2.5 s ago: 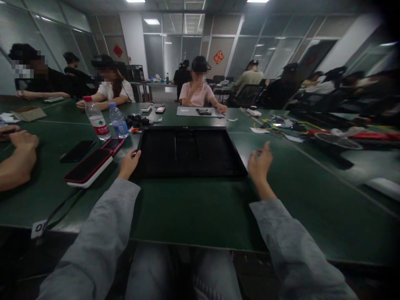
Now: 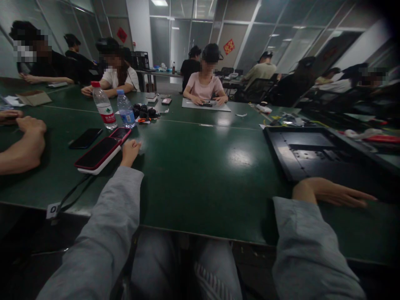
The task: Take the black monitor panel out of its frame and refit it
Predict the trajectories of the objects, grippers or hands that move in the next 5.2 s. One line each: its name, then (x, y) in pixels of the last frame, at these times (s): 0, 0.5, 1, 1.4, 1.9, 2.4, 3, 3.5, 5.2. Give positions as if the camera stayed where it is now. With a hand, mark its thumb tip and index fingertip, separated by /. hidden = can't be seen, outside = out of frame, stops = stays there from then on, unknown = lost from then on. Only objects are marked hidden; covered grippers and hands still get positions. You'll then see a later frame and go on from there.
black monitor bezel frame: (328, 156) (328, 141) (262, 117) (213, 121) (196, 128) (192, 143) (192, 148) (192, 148) (199, 89)
left hand: (140, 144)/(134, 148) (141, 144)/(134, 148) (145, 142)/(141, 144) (158, 140)/(146, 131) (151, 137)/(149, 141) (147, 146)/(146, 143) (149, 148)/(146, 146) (150, 146)/(146, 139) (161, 138)/(154, 143)
right hand: (336, 195)/(387, 194) (337, 163)/(373, 163) (276, 146)/(300, 135) (266, 147)/(279, 135) (245, 153)/(250, 147) (242, 155)/(242, 152) (241, 158)/(241, 155) (241, 157)/(240, 155) unknown

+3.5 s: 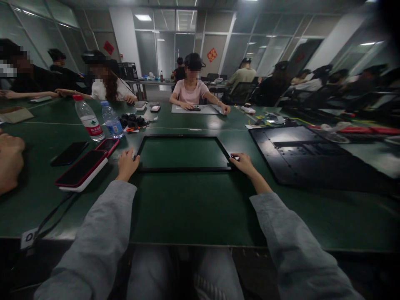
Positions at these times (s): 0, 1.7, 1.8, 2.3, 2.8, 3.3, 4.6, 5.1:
black monitor bezel frame: (182, 153) (181, 97) (181, 98) (181, 102) (189, 122) (191, 142) (184, 147) (184, 148)
black monitor panel: (310, 155) hidden hidden hidden (191, 150) (190, 149) (184, 148) (184, 148)
left hand: (139, 156)/(134, 149) (147, 147)/(142, 152) (147, 147)/(142, 152) (147, 150)/(141, 152) (151, 156)/(144, 154) (157, 163)/(151, 159) (137, 155)/(135, 153) (136, 156)/(134, 153)

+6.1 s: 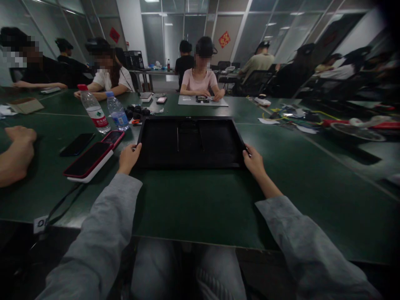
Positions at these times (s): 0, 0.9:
left hand: (140, 144)/(138, 148) (160, 154)/(158, 145)
right hand: (242, 151)/(242, 144) (224, 154)/(220, 148)

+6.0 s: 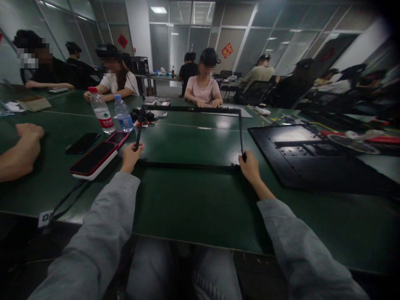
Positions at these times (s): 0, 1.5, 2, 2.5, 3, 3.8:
black monitor bezel frame: (189, 137) (187, 152) (189, 152) stops
left hand: (145, 145)/(143, 148) (143, 144)/(142, 152) (165, 163)/(163, 156) (168, 167)/(162, 164) (156, 151)/(158, 156) (163, 165)/(158, 161)

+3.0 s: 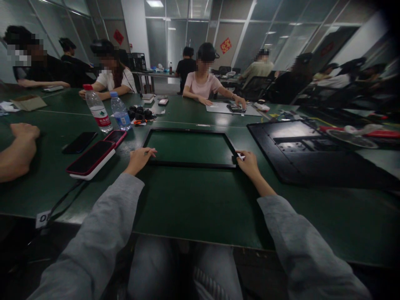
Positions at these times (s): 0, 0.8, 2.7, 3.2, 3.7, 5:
black monitor bezel frame: (189, 148) (191, 148) (198, 124) (201, 119) (200, 125) (200, 143)
black monitor panel: (309, 150) (309, 150) hidden hidden (199, 144) (200, 144)
left hand: (154, 150)/(156, 154) (162, 163)/(156, 160) (161, 151)/(156, 149) (159, 148)/(154, 147) (158, 152)/(154, 148) (161, 155)/(159, 149)

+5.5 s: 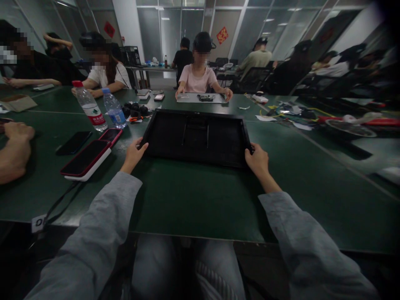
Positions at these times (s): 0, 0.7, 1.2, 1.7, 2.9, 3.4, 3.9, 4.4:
left hand: (148, 143)/(143, 138) (142, 144)/(140, 143) (140, 143)/(137, 145) (140, 142)/(137, 144) (151, 151)/(145, 156) stops
right hand: (246, 149)/(248, 143) (244, 150)/(245, 143) (243, 149)/(243, 142) (243, 148)/(243, 142) (238, 154)/(231, 156) (241, 151)/(233, 152) (230, 147)/(228, 145) (230, 150)/(225, 147)

